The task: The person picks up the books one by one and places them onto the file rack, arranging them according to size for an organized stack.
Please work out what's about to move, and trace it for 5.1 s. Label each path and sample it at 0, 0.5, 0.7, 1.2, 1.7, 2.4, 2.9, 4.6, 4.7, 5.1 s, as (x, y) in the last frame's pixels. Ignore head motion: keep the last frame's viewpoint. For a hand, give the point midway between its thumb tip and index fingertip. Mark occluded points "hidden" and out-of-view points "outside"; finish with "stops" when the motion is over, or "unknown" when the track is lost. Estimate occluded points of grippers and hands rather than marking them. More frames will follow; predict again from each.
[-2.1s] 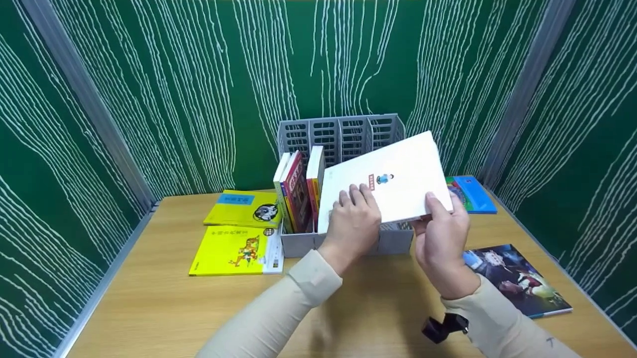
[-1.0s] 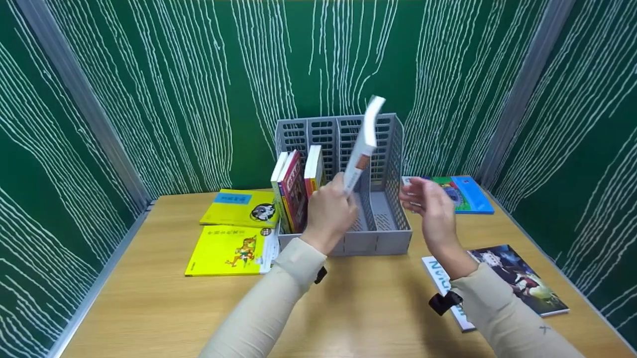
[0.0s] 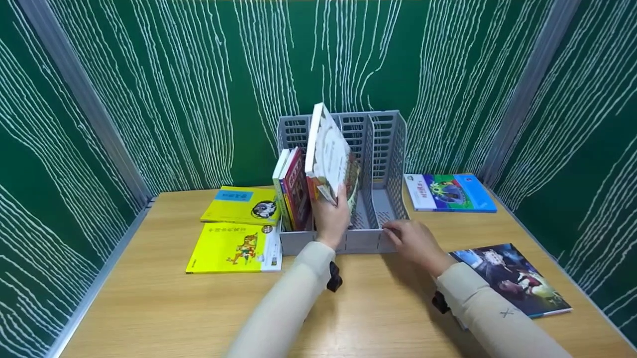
white book with brown-marked spine: (331, 159) (340, 166) (339, 170) (348, 178) stops
blue and white book with colorful cover: (450, 193) (450, 193) (450, 193) (450, 193) (450, 193) (450, 193) (450, 193) (447, 193) (447, 195) (450, 207)
left hand: (349, 175) (362, 191) (362, 200) (364, 203) (365, 201) (356, 221) (351, 232) stops
right hand: (396, 228) (396, 228) (396, 228) (396, 228) (395, 228) (403, 216) (425, 197) (433, 219) (435, 224) (433, 231)

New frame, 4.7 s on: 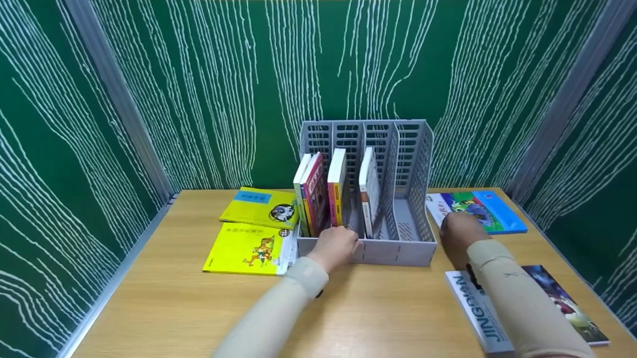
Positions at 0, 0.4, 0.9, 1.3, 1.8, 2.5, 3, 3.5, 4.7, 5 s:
blue and white book with colorful cover: (476, 211) (478, 225) (481, 230) (482, 230) (482, 230) (482, 228) (482, 225) (485, 224) (468, 171) (475, 163)
right hand: (458, 239) (456, 247) (455, 252) (456, 253) (451, 248) (456, 231) (461, 218) (469, 215) (500, 159) (514, 149)

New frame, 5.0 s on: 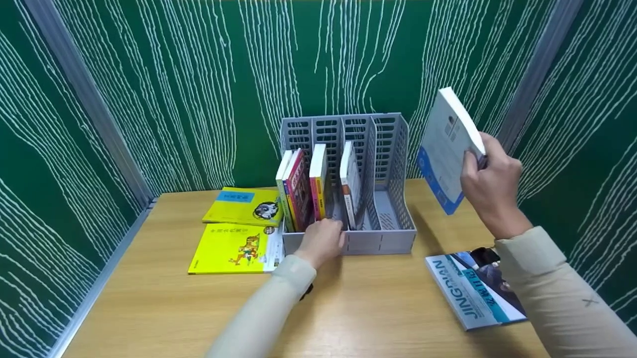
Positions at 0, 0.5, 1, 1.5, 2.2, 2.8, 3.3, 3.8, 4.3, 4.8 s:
blue and white book with colorful cover: (447, 151) (448, 150) (425, 153) (413, 158) (392, 142) (349, 148) (356, 161) (364, 172) (362, 174) (360, 181)
left hand: (354, 231) (378, 200) (414, 193) (416, 184) (392, 172) (371, 173) (373, 184) (377, 191) (381, 199) (378, 206)
right hand: (480, 136) (489, 137) (479, 144) (465, 154) (447, 162) (415, 210) (406, 229) stops

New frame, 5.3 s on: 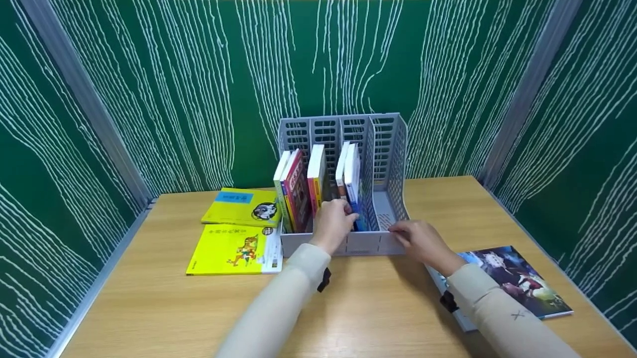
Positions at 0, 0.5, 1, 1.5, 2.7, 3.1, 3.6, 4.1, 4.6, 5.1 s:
JINGDIAN book with dark portrait cover: (504, 282) (504, 282) (504, 282) (504, 282) (472, 279) (471, 276) (470, 270) (466, 257) (446, 238) (437, 222)
left hand: (370, 211) (368, 206) (360, 217) (358, 237) (357, 237) (358, 236) (358, 237) (358, 234) (356, 225) (353, 215)
right hand: (404, 231) (404, 232) (427, 223) (447, 261) (441, 252) (443, 235) (449, 214) (458, 196) (462, 182) (468, 168)

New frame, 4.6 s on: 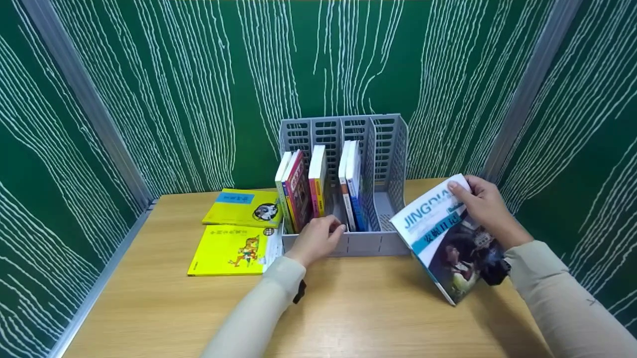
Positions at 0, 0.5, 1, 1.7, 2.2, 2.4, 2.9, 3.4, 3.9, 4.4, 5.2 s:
JINGDIAN book with dark portrait cover: (450, 238) (444, 221) (423, 217) (392, 226) (380, 221) (368, 204) (341, 170) (339, 168) (345, 167) (352, 168) (362, 169)
left hand: (357, 225) (354, 216) (361, 197) (371, 208) (369, 206) (354, 194) (325, 167) (330, 165) (343, 164) (355, 168) (372, 177)
right hand: (463, 183) (469, 168) (446, 162) (398, 176) (399, 175) (411, 169) (417, 191) (406, 223) (402, 233) stops

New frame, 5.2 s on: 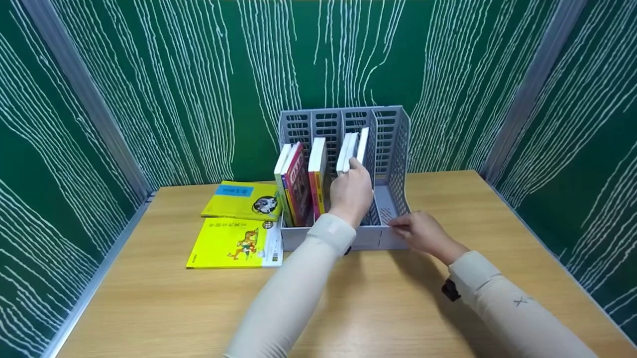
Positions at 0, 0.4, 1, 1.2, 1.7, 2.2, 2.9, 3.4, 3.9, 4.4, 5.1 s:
JINGDIAN book with dark portrait cover: (363, 161) (359, 164) (359, 163) (361, 161) (365, 174) stops
left hand: (374, 170) (373, 170) (370, 170) (371, 168) (375, 169) (341, 159) (240, 192) (225, 239) (229, 251) (215, 245) (212, 237)

